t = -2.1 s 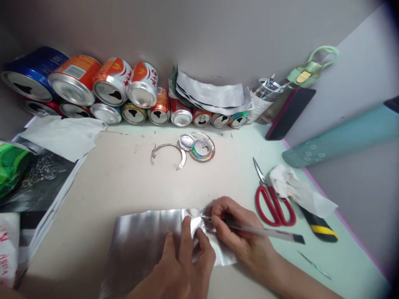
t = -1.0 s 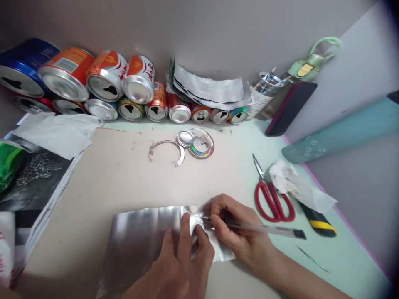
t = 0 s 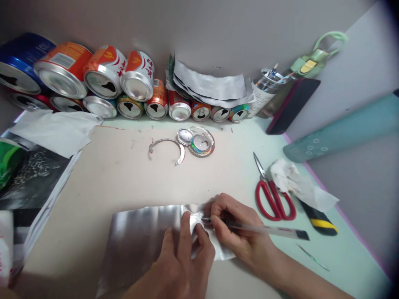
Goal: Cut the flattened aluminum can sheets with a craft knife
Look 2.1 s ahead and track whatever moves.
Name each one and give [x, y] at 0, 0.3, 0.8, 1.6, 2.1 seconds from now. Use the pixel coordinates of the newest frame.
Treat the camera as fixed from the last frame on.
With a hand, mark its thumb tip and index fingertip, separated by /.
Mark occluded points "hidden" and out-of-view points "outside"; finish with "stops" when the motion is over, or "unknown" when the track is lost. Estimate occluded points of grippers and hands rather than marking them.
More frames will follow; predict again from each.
clear ballpoint pen: [256, 228] [256, 229] [254, 223] [264, 197] [263, 197]
flattened silver aluminum sheet: [165, 242] [164, 242] [164, 240] [170, 230] [172, 233]
left hand: [193, 255]/[204, 236] [194, 255]/[203, 236] [193, 254]/[201, 236] [174, 242]/[203, 232] [180, 244]/[204, 232]
right hand: [211, 215]/[218, 226] [210, 216]/[218, 228] [213, 214]/[222, 226] [243, 192]/[240, 201] [245, 191]/[240, 200]

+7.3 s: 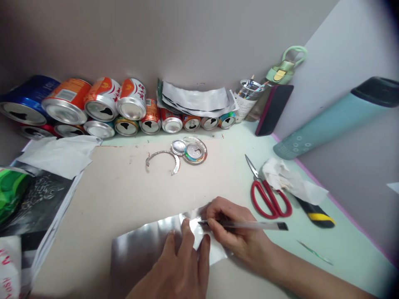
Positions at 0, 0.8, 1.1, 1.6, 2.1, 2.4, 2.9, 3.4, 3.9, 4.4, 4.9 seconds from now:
clear ballpoint pen: [243, 224] [243, 227] [243, 224] [243, 228] [242, 227] [242, 226] [241, 227] [243, 228] [242, 229] [242, 228] [250, 197]
right hand: [208, 218]/[214, 229] [207, 221]/[211, 230] [209, 220]/[215, 230] [206, 216]/[210, 227] [206, 218]/[211, 227] [207, 219]/[211, 227] [205, 219]/[210, 228] [207, 219]/[211, 228] [206, 220]/[211, 230] [204, 218]/[209, 227] [225, 190]/[219, 196]

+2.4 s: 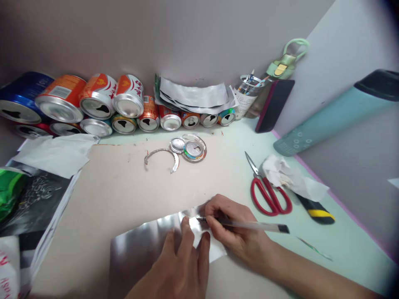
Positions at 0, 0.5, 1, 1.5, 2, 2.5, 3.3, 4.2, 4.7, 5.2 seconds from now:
clear ballpoint pen: [243, 223] [241, 225] [243, 226] [242, 226] [242, 226] [250, 195] [259, 206] [234, 199] [257, 222] [267, 237]
flattened silver aluminum sheet: [166, 247] [166, 246] [166, 247] [166, 247] [167, 247] [173, 244] hidden outside hidden hidden
right hand: [207, 217]/[211, 225] [205, 217]/[210, 226] [207, 217]/[211, 226] [206, 218]/[211, 228] [204, 216]/[209, 224] [225, 187]/[219, 194] [232, 198]/[232, 202] [212, 191]/[209, 178] [224, 217]/[220, 206] [229, 233]/[224, 212]

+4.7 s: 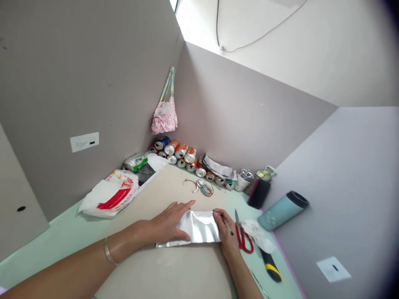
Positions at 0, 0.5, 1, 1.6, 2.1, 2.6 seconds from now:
clear ballpoint pen: [226, 224] [228, 225] [222, 224] [222, 229] [198, 249] [204, 243]
flattened silver aluminum sheet: [191, 228] [189, 229] [187, 229] [180, 228] stops
left hand: [191, 229]/[194, 212] [189, 224]/[191, 210] [189, 224]/[192, 210] [196, 217]/[197, 194] [198, 230]/[200, 231] [197, 214]/[198, 218]
right hand: [214, 211]/[213, 214] [214, 212]/[214, 213] [212, 212]/[210, 214] [211, 217]/[219, 202] [190, 239]/[188, 222] [198, 228]/[197, 213]

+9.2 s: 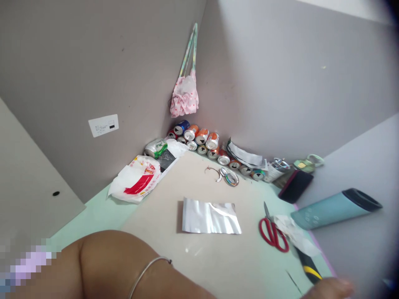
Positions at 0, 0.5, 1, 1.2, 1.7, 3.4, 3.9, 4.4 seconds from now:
clear ballpoint pen: hidden [357, 232] [221, 191] [220, 189] [218, 182] stops
stack of flattened can sheets: [247, 156] [247, 156] [247, 156] [247, 156] [251, 157] [244, 147] stops

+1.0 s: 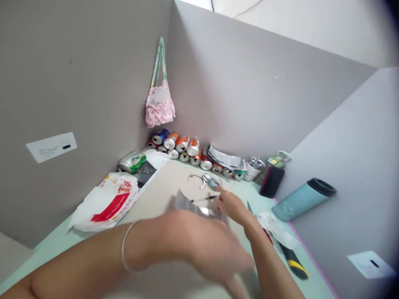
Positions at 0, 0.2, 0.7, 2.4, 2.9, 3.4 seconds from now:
clear ballpoint pen: [206, 199] [205, 196] [202, 189] stops
stack of flattened can sheets: [225, 159] [225, 159] [230, 160] [223, 151] stops
left hand: outside/[236, 283] [239, 199]/[241, 190] [225, 164]/[226, 158] [219, 154]/[218, 151] unknown
right hand: [212, 195]/[213, 190] [227, 175]/[228, 174] [235, 162]/[235, 162] [225, 168]/[224, 159] stops

